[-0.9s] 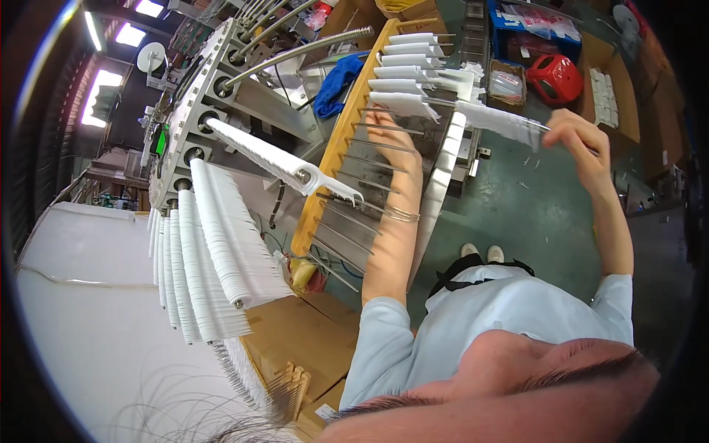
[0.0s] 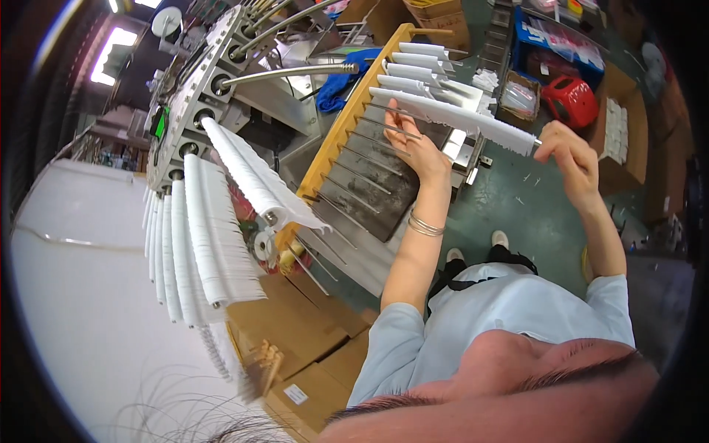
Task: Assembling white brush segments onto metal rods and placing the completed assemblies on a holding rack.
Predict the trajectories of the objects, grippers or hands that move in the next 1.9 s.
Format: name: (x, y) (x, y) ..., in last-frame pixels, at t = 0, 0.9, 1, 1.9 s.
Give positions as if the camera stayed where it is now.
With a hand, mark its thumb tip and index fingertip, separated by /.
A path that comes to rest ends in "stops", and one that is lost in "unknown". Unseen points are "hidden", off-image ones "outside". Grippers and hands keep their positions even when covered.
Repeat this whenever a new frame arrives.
metal rod with white brush segments: (465, 119) (533, 188) (530, 199) (551, 203)
left hand: (401, 113)/(397, 102) (494, 110)/(501, 119) (503, 114)/(510, 122) (529, 297)/(527, 294)
right hand: (557, 148)/(546, 159) (563, 265)/(563, 251) (570, 197)/(565, 184) (552, 108)/(550, 118)

